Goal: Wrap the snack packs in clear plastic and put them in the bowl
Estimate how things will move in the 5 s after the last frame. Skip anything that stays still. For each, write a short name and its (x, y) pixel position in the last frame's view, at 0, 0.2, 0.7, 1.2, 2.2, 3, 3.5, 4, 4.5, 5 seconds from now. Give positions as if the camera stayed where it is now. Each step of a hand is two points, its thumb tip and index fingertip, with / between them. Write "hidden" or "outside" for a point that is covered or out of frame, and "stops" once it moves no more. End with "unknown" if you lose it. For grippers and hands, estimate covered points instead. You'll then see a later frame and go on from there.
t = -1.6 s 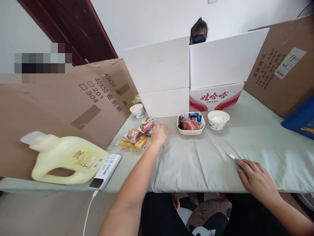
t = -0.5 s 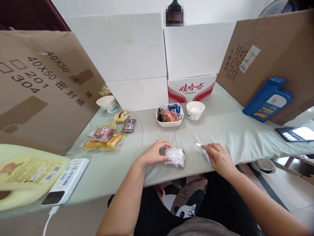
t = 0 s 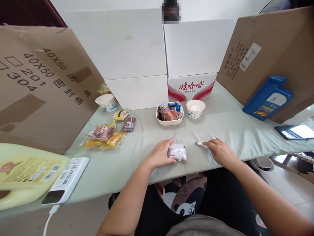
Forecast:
red and white snack pack: (177, 152) (181, 151) (184, 149) (186, 147) (181, 151) (181, 155) (175, 118) (165, 114) stops
clear plastic wrap sheet: (178, 152) (182, 151) (186, 149) (185, 147) (176, 153) (180, 156) (181, 155) (181, 156) (180, 158) (180, 151)
white pen-shaped cutter: (205, 146) (213, 145) (216, 146) stops
left hand: (176, 163)/(176, 142) (183, 158)/(180, 145) (178, 149)/(177, 150) (159, 143)/(158, 136) (171, 146)/(172, 146) (181, 163)/(179, 149) (179, 165)/(177, 145) (178, 165)/(177, 148) (173, 154)/(174, 147) (184, 205)/(190, 177)
right hand: (211, 147)/(202, 144) (201, 147)/(199, 141) (199, 140)/(197, 139) (213, 139)/(210, 132) (185, 142)/(182, 136) (188, 155)/(178, 146) (180, 122)/(174, 114) (171, 116)/(164, 113) (175, 122)/(169, 120) (213, 175)/(205, 158)

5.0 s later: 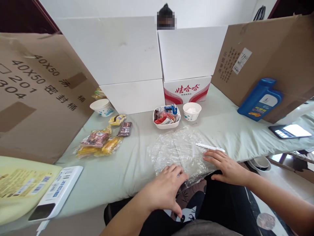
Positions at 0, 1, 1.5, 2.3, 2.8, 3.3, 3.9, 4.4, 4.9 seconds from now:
clear plastic wrap sheet: (178, 155) (170, 153) (172, 156) (171, 155) (172, 156) (174, 156) (176, 156) (174, 157) (172, 158)
left hand: (183, 212)/(189, 181) (156, 153)/(154, 152) (152, 149)/(152, 149) (181, 163)/(180, 148) (181, 165)/(177, 147) (145, 160)/(138, 147) (144, 170)/(145, 168) (187, 159)/(190, 151) (190, 162)/(191, 150)
right hand: (212, 178)/(203, 161) (190, 143)/(187, 140) (195, 147)/(191, 144) (191, 141)/(190, 139) (183, 150)/(182, 143) (204, 169)/(202, 155) (211, 162)/(208, 153) (206, 161)/(201, 151) (205, 158)/(200, 152)

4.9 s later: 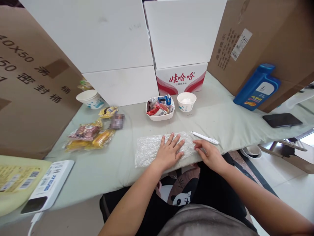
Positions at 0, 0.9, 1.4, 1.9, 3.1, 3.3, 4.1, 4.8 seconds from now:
clear plastic wrap sheet: (165, 149) (168, 149) (169, 149) (153, 148) (163, 159) (163, 155) (157, 155) (185, 161)
left hand: (183, 152)/(185, 141) (183, 152)/(184, 140) (160, 153)/(159, 141) (138, 179)/(136, 169) (131, 177)/(134, 176) (133, 167)/(136, 166) (165, 165)/(161, 150) (176, 159)/(177, 151)
right hand: (198, 148)/(193, 143) (206, 157)/(201, 150) (198, 163)/(188, 152) (186, 173)/(179, 152) (195, 162)/(191, 163) (192, 150)/(190, 151) (171, 172)/(167, 148) (207, 179)/(200, 179)

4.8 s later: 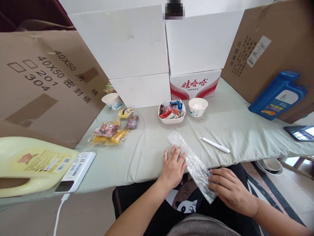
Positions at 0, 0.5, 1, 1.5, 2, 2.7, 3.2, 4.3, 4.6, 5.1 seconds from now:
clear plastic wrap sheet: (194, 167) (188, 172) (183, 151) (183, 150) (184, 149) (185, 160) (180, 148) (179, 147) (180, 149) (194, 105)
left hand: (184, 162)/(186, 155) (184, 150)/(185, 146) (171, 144)/(175, 136) (174, 143)/(176, 138) (179, 149)/(180, 147) (182, 153)/(187, 147) (174, 148)/(180, 137) (177, 147)/(178, 141) (171, 143)/(174, 141) (176, 146)/(179, 145)
right hand: (216, 187)/(208, 187) (200, 201)/(194, 207) (183, 139)/(180, 136) (181, 137)/(180, 134) (187, 134)/(188, 132) (190, 172)/(186, 171) (182, 144)/(181, 143) (182, 148)/(179, 147) (182, 155)/(179, 153) (196, 104)/(194, 102)

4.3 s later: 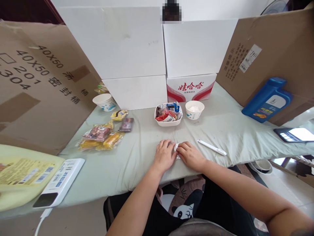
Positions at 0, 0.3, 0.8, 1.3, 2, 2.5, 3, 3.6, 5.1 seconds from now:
clear plastic wrap sheet: (177, 151) (178, 153) (192, 108) (194, 111) stops
dark brown snack pack: (127, 125) (127, 125) (127, 125) (127, 125) (127, 125) (142, 125) (183, 152) (180, 153) (181, 154)
clear plastic wrap sheet: (127, 125) (127, 125) (127, 125) (127, 125) (127, 125) (142, 125) (184, 152) (181, 153) (180, 164)
white pen-shaped cutter: (212, 147) (212, 147) (212, 147) (212, 147) (206, 145) (206, 145) (208, 147) (195, 151) (215, 147)
left hand: (175, 151)/(176, 145) (169, 147)/(172, 144) (174, 150)/(177, 149) (174, 151)/(178, 150) (151, 138)/(153, 134) (142, 130)/(138, 125) (184, 164)/(184, 149) (175, 161)/(174, 156) (181, 176)/(181, 180)
right hand: (180, 152)/(177, 151) (180, 159)/(177, 157) (194, 107)/(192, 105) (192, 108)/(191, 106) (210, 155)/(207, 147) (210, 155)/(207, 147) (215, 152)/(209, 147) (206, 153)/(195, 150) (192, 171)/(187, 168)

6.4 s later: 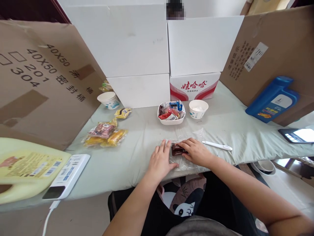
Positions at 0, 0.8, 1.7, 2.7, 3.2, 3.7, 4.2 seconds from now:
dark brown snack pack: (179, 149) (176, 93) (174, 106) stops
clear plastic wrap sheet: (184, 156) (182, 152) (171, 160) (180, 155) (176, 151) (177, 153) (180, 156)
left hand: (176, 163)/(172, 142) (178, 166)/(172, 153) (160, 149)/(155, 139) (159, 163)/(160, 167) (158, 147)/(160, 145) (167, 153)/(166, 150) (165, 162)/(165, 162)
right hand: (183, 153)/(178, 144) (177, 98)/(178, 88) (185, 167)/(180, 151) (210, 162)/(205, 162) (195, 143)/(192, 145) (194, 147)/(191, 145) (198, 144)/(195, 144)

